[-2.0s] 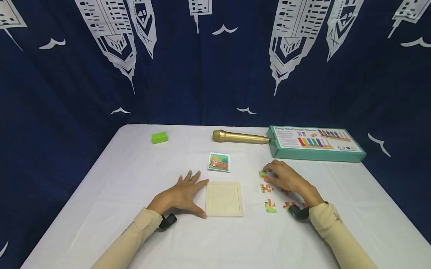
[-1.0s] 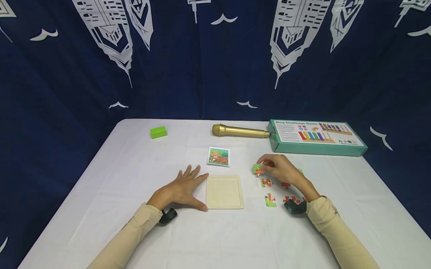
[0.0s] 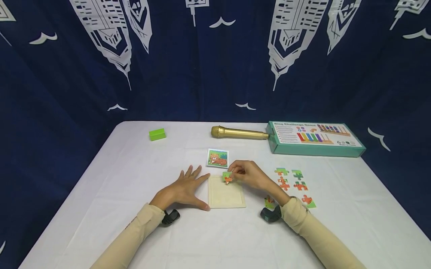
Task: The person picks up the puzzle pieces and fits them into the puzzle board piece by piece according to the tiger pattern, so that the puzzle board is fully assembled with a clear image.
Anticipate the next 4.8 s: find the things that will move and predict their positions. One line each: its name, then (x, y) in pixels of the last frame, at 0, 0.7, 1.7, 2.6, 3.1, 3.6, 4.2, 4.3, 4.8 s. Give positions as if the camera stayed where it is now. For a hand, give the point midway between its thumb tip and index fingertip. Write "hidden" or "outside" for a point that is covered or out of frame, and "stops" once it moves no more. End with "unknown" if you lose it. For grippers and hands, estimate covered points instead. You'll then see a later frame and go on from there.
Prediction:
green and orange corner puzzle piece: (227, 178) (217, 181) stops
right hand: (234, 174) (225, 178) (223, 180) (236, 170) (278, 164) (287, 171) stops

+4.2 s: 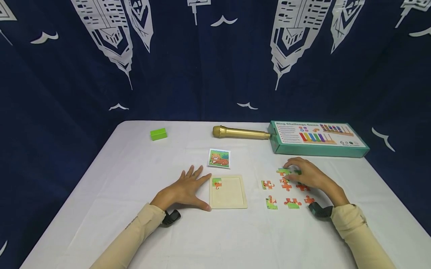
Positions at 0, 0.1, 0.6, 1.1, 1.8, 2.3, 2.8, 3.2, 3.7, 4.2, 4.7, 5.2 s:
green and orange edge puzzle piece: (284, 172) (284, 172) (284, 171) (282, 166) (267, 166) (248, 171) (231, 178) (227, 181) stops
right hand: (289, 173) (289, 173) (290, 171) (289, 167) (273, 167) (254, 172) (236, 177) (231, 181) stops

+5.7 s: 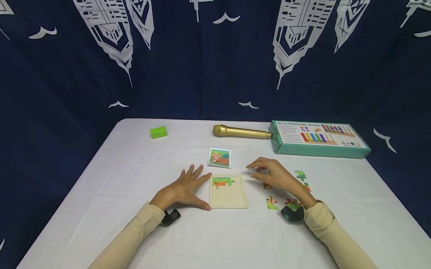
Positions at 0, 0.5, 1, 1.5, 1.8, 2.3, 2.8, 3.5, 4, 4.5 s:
green corner puzzle piece: (300, 174) (300, 174) (300, 174) (302, 173) (303, 173) (301, 174) (299, 171) (273, 170) (260, 173) (253, 173)
right hand: (254, 172) (298, 169) (306, 175) (307, 175) (308, 173) (308, 172) (305, 170) (278, 169) (266, 172) (259, 173)

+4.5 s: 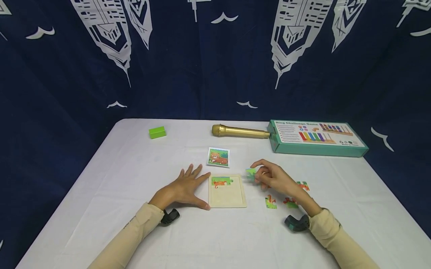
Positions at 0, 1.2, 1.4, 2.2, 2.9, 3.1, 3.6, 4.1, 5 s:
green corner puzzle piece: (252, 173) (236, 180) stops
right hand: (257, 172) (243, 179) (241, 179) (242, 181) (242, 181) (242, 183) (248, 179) (269, 176) (272, 185)

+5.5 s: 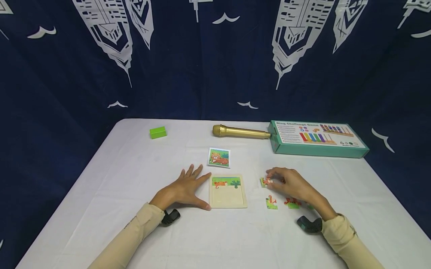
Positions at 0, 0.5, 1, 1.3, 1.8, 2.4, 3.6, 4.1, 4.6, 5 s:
tiger face puzzle piece: (266, 182) (266, 178) (260, 179) (251, 179) (238, 186) (231, 189) (219, 191) stops
right hand: (272, 182) (271, 177) (264, 180) (255, 180) (241, 187) (234, 189) (223, 191) stops

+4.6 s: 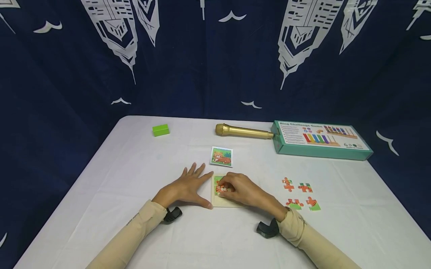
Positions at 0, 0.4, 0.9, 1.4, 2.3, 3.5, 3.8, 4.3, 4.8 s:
right hand: (224, 190) (224, 189) (226, 190) (226, 190) (277, 177) (295, 186) (296, 184) (296, 179) (294, 178)

